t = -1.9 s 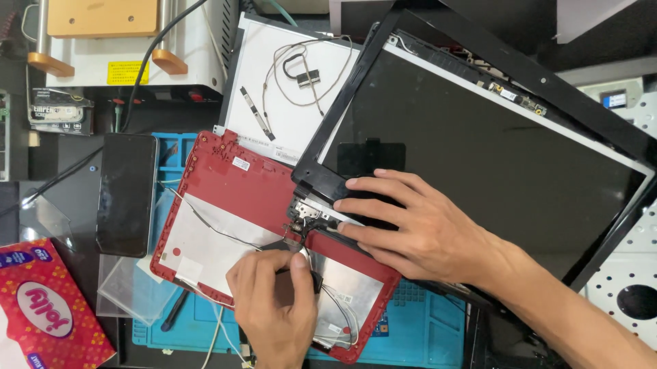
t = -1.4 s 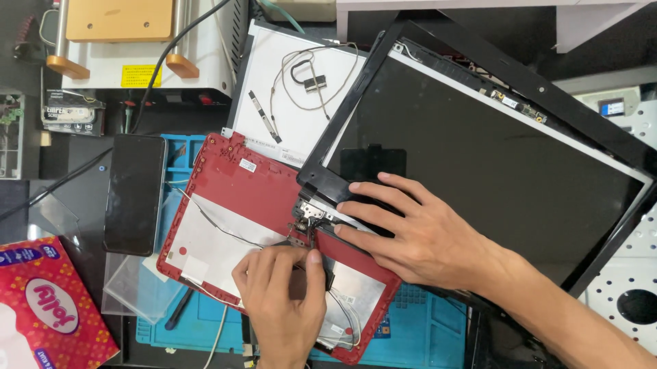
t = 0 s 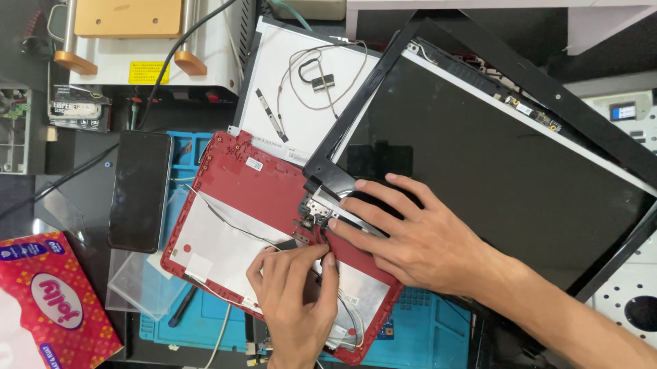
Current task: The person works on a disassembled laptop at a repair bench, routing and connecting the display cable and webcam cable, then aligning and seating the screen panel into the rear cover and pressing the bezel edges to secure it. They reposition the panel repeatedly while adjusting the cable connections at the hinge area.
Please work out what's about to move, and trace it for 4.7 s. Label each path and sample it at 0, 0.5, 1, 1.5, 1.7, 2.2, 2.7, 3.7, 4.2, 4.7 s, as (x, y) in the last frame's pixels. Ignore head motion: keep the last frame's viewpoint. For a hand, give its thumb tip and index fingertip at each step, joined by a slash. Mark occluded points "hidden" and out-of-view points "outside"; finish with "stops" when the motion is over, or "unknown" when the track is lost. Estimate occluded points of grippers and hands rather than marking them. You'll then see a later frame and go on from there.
black display cable with antenna wires: (328, 274) (323, 273) (325, 273) (324, 276) (325, 276) (318, 270) (313, 263) stops
left hand: (332, 259)/(322, 248) (321, 254)/(311, 249) (323, 257)/(315, 249) (323, 260)/(316, 251) (323, 261)/(315, 253) (315, 247)/(306, 238) (303, 223)/(300, 212) (310, 222)/(306, 211) (310, 215)/(315, 207) (293, 235)/(311, 218)
right hand: (369, 256)/(338, 226) (366, 255)/(335, 226) (368, 259)/(334, 225) (368, 260)/(333, 227) (367, 260)/(332, 227) (367, 258)/(328, 226) (368, 258)/(327, 219) (361, 262)/(325, 214) (361, 265)/(337, 228) (353, 262)/(330, 223)

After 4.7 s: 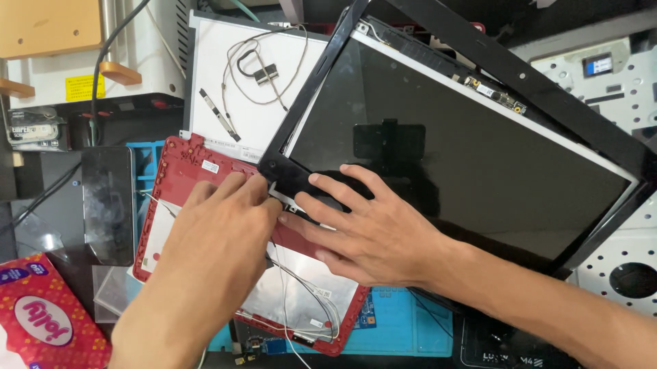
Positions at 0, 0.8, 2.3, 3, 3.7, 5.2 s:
black plastic screen bezel: (475, 150) (477, 150) (466, 151) (464, 151) (460, 150) (460, 148)
laptop screen panel in black rear cover: (459, 162) (460, 164) (451, 164) (449, 165) stops
black display cable with antenna wires: (277, 262) (293, 275) (293, 264) (293, 267) (288, 268) (285, 268)
left hand: (254, 235)/(272, 215) (283, 255)/(274, 232) (274, 229)/(287, 242) (279, 233)/(279, 243) (273, 235)/(262, 232) (269, 230)/(257, 230)
right hand: (322, 256)/(291, 219) (328, 262)/(282, 215) (334, 261)/(283, 216) (334, 257)/(281, 215) (333, 260)/(277, 214) (340, 263)/(273, 218)

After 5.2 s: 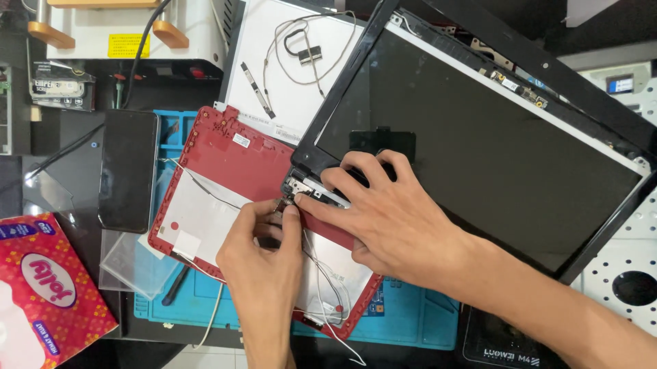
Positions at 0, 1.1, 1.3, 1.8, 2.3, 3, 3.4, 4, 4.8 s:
black plastic screen bezel: (494, 140) (494, 138) (490, 137) (486, 138) (487, 146) (478, 144) (473, 144) (476, 145) (481, 145)
left hand: (293, 209)/(280, 208) (274, 206)/(272, 189) (277, 184)/(276, 168) (298, 172)/(286, 177) (294, 178)/(282, 183) (287, 178)/(277, 181) (285, 187)/(277, 190) (311, 215)/(278, 189) (312, 207)/(280, 187)
right hand: (360, 247)/(299, 196) (356, 246)/(302, 198) (352, 244)/(300, 198) (356, 247)/(320, 211) (356, 241)/(328, 213) (352, 238)/(334, 189) (349, 246)/(326, 180) (347, 231)/(332, 181) (335, 223)/(332, 180)

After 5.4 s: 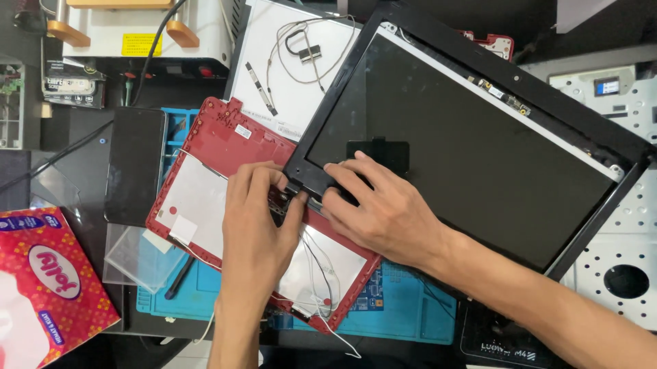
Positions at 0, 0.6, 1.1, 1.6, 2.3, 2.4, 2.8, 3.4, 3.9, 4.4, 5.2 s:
black plastic screen bezel: (469, 147) (471, 145) (471, 147) (473, 145) (476, 144) (478, 144) (475, 144) (461, 154) (463, 153) (458, 163) (447, 152)
laptop screen panel in black rear cover: (460, 157) (461, 157) (459, 158) (459, 158) (459, 159) (461, 160) (457, 161) (450, 162) (446, 165) (447, 176) (438, 177)
left hand: (301, 198)/(282, 183) (298, 200)/(282, 184) (281, 199)/(281, 180) (285, 197)/(279, 178) (278, 205)/(276, 182) (282, 210)/(268, 192) (286, 218)/(275, 211) (292, 223)/(286, 199) (288, 228)/(284, 194) (285, 215)/(266, 202) (284, 218)/(264, 204)
right hand: (333, 209)/(335, 197) (329, 206)/(343, 187) (317, 204)/(318, 165) (309, 196)/(312, 157) (302, 196)/(314, 154) (303, 195)/(313, 152) (301, 194)/(310, 150) (297, 190)/(308, 151) (301, 189)/(308, 153) (295, 189)/(309, 153) (321, 216)/(296, 171)

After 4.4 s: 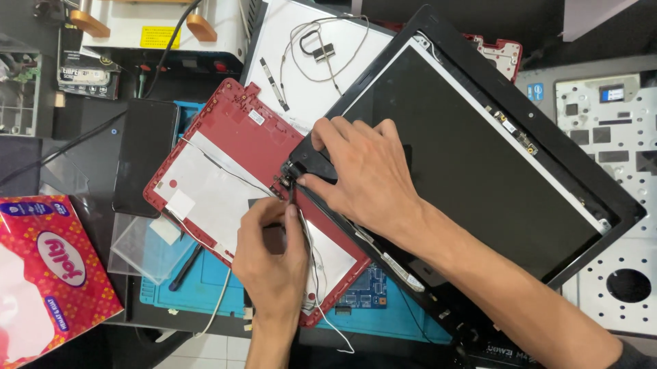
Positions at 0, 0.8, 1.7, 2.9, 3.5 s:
black plastic screen bezel: (467, 163) (456, 152) (468, 156) (471, 169) (478, 176)
laptop screen panel in black rear cover: (456, 176) (447, 177) (464, 179) (469, 175) (477, 179)
left hand: (292, 211)/(274, 197) (291, 213)/(271, 198) (310, 200)/(279, 193) (328, 143)/(314, 135) (330, 151)/(316, 135)
right hand: (303, 185)/(319, 150) (328, 212)/(305, 166) (340, 234)/(320, 167) (372, 247)/(353, 200) (369, 250)/(363, 214)

